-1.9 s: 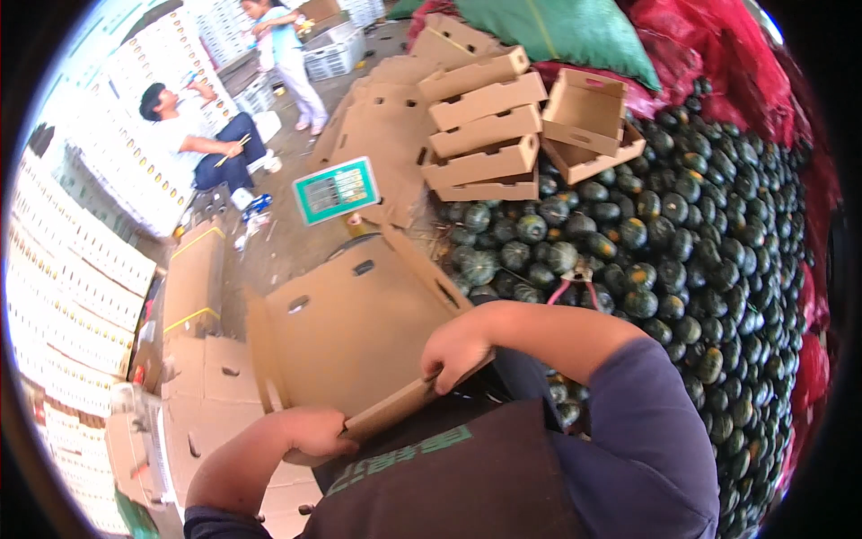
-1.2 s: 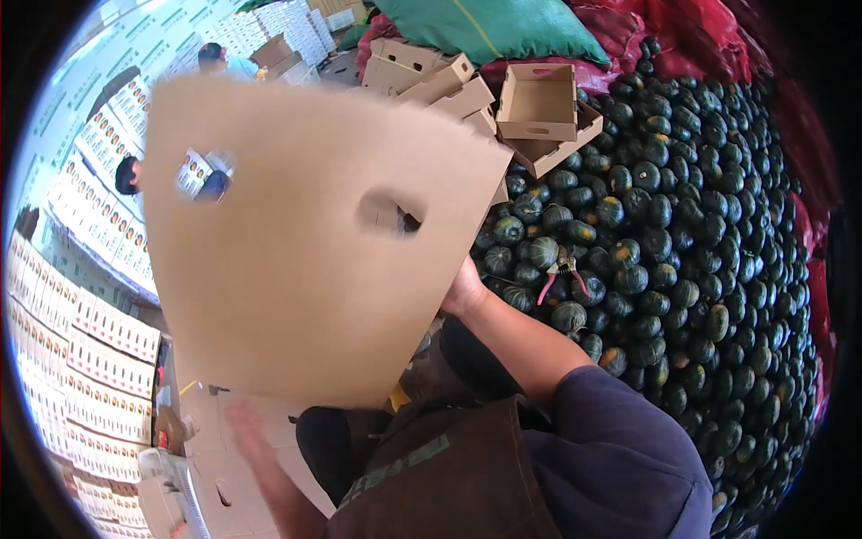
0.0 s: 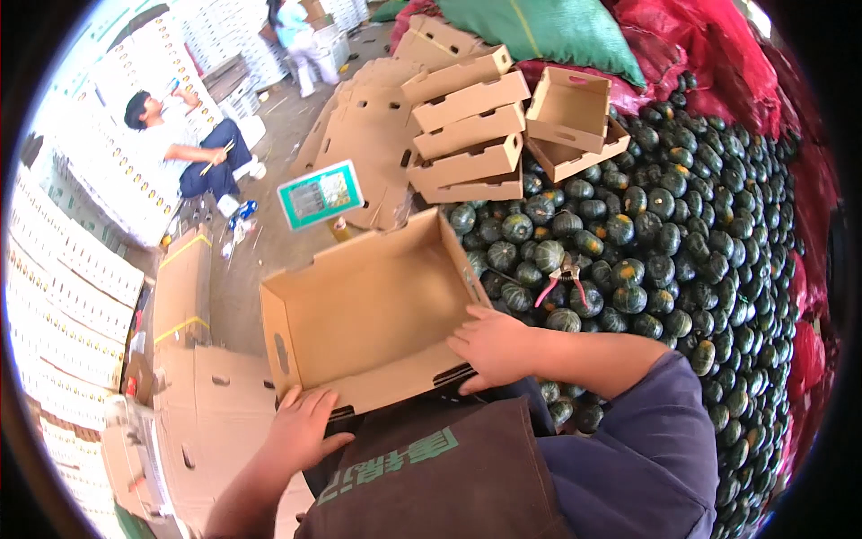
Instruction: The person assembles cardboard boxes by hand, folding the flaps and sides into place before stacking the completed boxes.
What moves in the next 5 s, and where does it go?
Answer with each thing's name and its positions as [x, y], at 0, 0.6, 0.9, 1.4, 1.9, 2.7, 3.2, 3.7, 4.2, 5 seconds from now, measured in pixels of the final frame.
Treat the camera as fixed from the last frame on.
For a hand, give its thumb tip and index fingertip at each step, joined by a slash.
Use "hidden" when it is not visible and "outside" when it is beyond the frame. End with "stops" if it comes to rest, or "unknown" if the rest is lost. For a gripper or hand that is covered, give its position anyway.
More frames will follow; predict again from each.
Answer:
brown cardboard box: [373, 317] [471, 204] [572, 56] [566, 103] stops
brown cardboard box: hidden hidden hidden [229, 458] [240, 393] [244, 276] [394, 362] [381, 354] stops
left hand: [335, 424]/[333, 391] [261, 414]/[242, 387] [261, 451]/[241, 435] [199, 467]/[175, 465] [234, 478]/[222, 468] [84, 358]/[92, 343] [291, 408]/[278, 410] [271, 462]/[264, 435] [204, 381]/[208, 371] [275, 394]/[263, 369]
right hand: [470, 377]/[462, 342] [557, 289]/[563, 278] [544, 79]/[548, 65] [460, 295]/[455, 288] [454, 308]/[451, 300] [431, 210]/[432, 197] [527, 335]/[533, 304] [547, 330]/[535, 313] [531, 232]/[520, 225] [486, 305]/[479, 266]

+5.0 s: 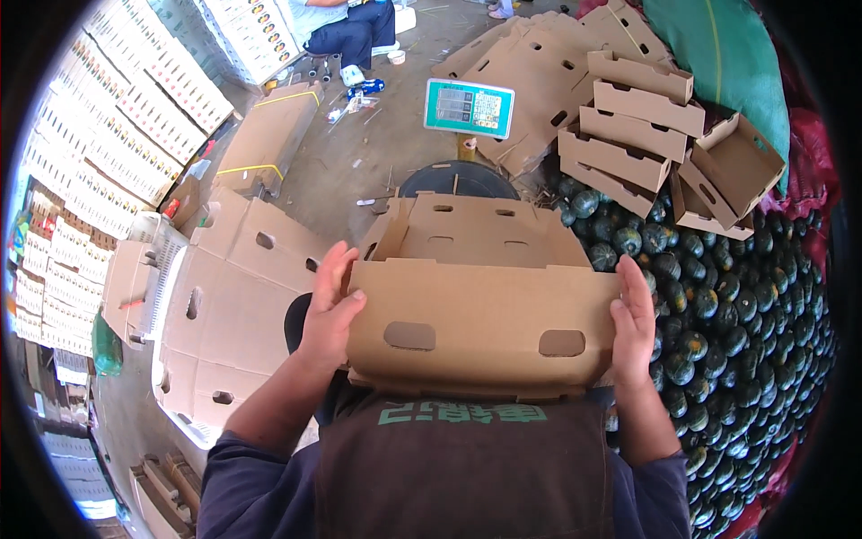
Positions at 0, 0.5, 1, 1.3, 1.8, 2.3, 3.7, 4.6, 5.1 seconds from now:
brown cardboard box: [474, 290] [476, 308] [440, 133] [548, 111] [488, 310] [490, 311] [754, 102] [742, 136] [742, 136]
brown cardboard box: hidden hidden [492, 205] [492, 205] [492, 205] [492, 205] [494, 279] [477, 273] [494, 266]
left hand: [355, 285]/[352, 252] [399, 402]/[405, 384] [397, 267]/[414, 257] [305, 234]/[324, 214] [261, 242]/[299, 184] [338, 362]/[354, 336] [357, 316]/[351, 269] [327, 339]/[331, 297] [278, 313]/[276, 281]
right hand: [611, 305]/[621, 265] [544, 397]/[551, 384] [599, 221]/[559, 210] [670, 204]/[627, 198] [667, 280]/[654, 275] [603, 394]/[585, 361] [738, 173]/[741, 156] [591, 341]/[596, 320] [666, 281]/[670, 260]

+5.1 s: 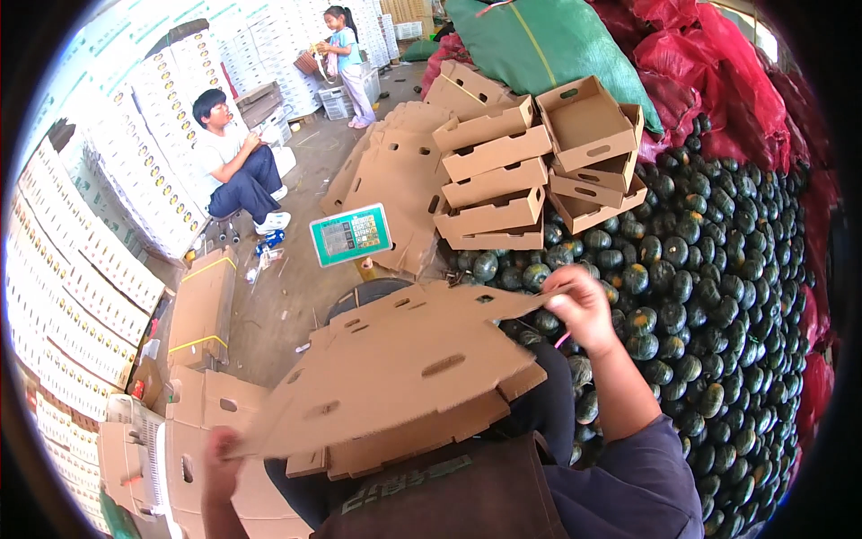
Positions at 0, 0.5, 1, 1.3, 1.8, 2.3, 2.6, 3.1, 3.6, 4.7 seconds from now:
brown cardboard box: [391, 367] [400, 397] [385, 384] [391, 388] [398, 385] [402, 372] [386, 367] [364, 272] [426, 192] [396, 398]
left hand: [256, 458]/[244, 433] [324, 466]/[340, 442] [301, 426]/[278, 402] [382, 481]/[379, 462] [361, 486]/[360, 476] [363, 484]/[364, 472] [343, 470]/[347, 451] [344, 403]/[342, 376] [278, 381]/[283, 368] [303, 436]/[291, 413]
right hand: [545, 302]/[541, 282] [527, 401]/[491, 398] [488, 379]/[482, 342] [482, 442]/[482, 427] outside outside [560, 466]/[541, 474] [481, 262]/[444, 264] [552, 245]/[535, 252] [489, 371]/[479, 334]

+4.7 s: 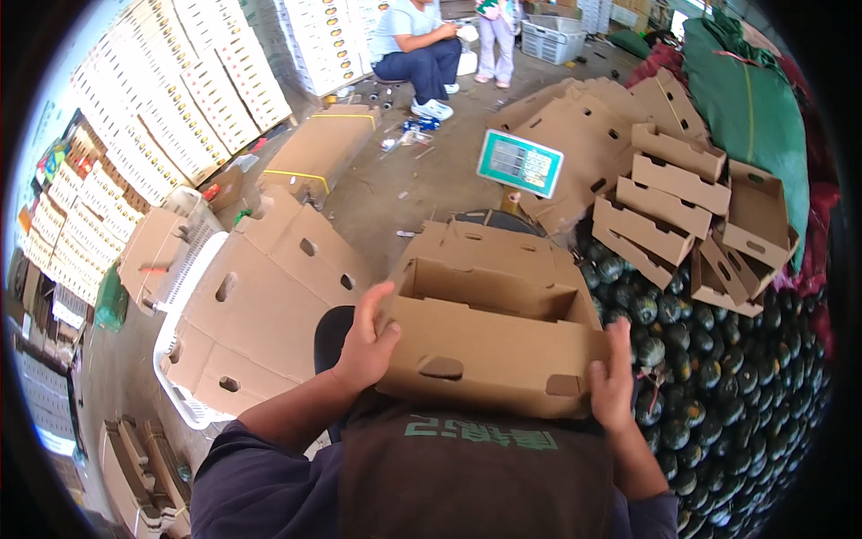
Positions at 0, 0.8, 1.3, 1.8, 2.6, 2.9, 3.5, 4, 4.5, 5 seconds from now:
brown cardboard box: [492, 337] [540, 309] [766, 183] stops
brown cardboard box: [492, 249] [492, 249] [509, 319] [507, 315] [484, 337] [495, 324] [491, 323] [519, 221] [540, 215] [515, 326]
left hand: [398, 324]/[401, 295] [410, 326]/[420, 291] [367, 365]/[363, 320] [353, 332]/[355, 306] [374, 387]/[407, 370] [390, 328]/[389, 288] [431, 404]/[430, 383] [447, 362]/[474, 333] [457, 340]/[476, 315] [379, 259]/[405, 235]
right hand: [594, 368]/[609, 331] [602, 386]/[605, 378] [617, 342]/[624, 314] [618, 390]/[622, 363] [594, 421]/[583, 398] [616, 369]/[631, 340] [538, 423]/[549, 415] [616, 303]/[584, 302] [632, 292]/[609, 271] [660, 281]/[652, 297]

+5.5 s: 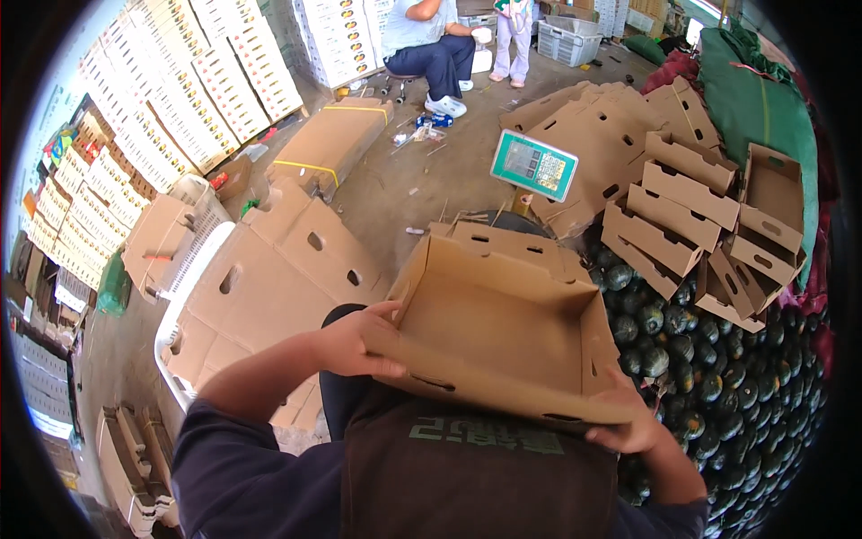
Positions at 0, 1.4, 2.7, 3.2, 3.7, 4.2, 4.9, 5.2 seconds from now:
brown cardboard box: [498, 330] [761, 157] [738, 162] stops
brown cardboard box: [505, 245] [535, 315] [542, 320] [521, 375] [520, 338] [497, 329] [503, 219] [573, 207]
left hand: [393, 367]/[415, 341] [397, 379]/[397, 325] [323, 307]/[329, 285] [391, 324]/[397, 295] [397, 357]/[421, 332] [443, 395]/[447, 375] [481, 367]/[502, 349] [470, 318]/[477, 293]
right hand: [585, 436]/[578, 405] [750, 227]/[755, 212] [651, 367]/[656, 354] [617, 381]/[621, 358] [617, 412]/[620, 384] [559, 425]/[561, 404] [624, 319]/[600, 317] [671, 292]/[649, 270]

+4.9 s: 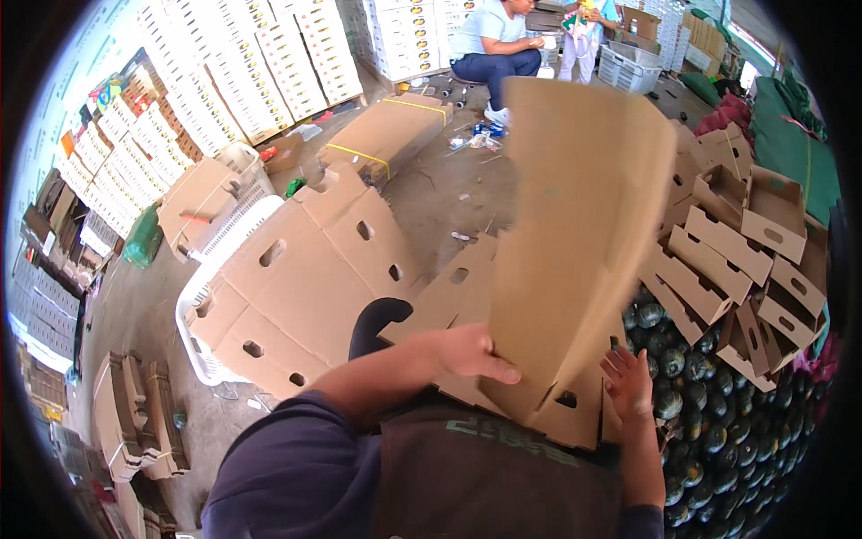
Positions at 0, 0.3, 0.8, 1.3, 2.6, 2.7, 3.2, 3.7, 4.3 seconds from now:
brown cardboard box: [572, 243] [630, 241] [561, 409] [531, 346] [809, 205] hidden [829, 272] stops
brown cardboard box: [458, 310] [458, 310] [458, 310] [458, 310] [458, 310] [458, 310] [601, 358] [603, 360] [571, 398]
left hand: [520, 383]/[542, 369] [515, 332]/[523, 309] [462, 314]/[453, 296] [443, 362]/[457, 340] [449, 385]/[463, 333] [452, 403]/[470, 353] [409, 365]/[425, 328] [409, 320]/[413, 294] [439, 311]/[457, 288]
right hand: [654, 359]/[633, 353] [702, 340]/[686, 315] [692, 367]/[688, 378] [628, 439]/[627, 414] [802, 300]/[806, 289] [824, 273]/[831, 259] [622, 440]/[640, 411] [649, 436]/[656, 418] [649, 394]/[652, 376]

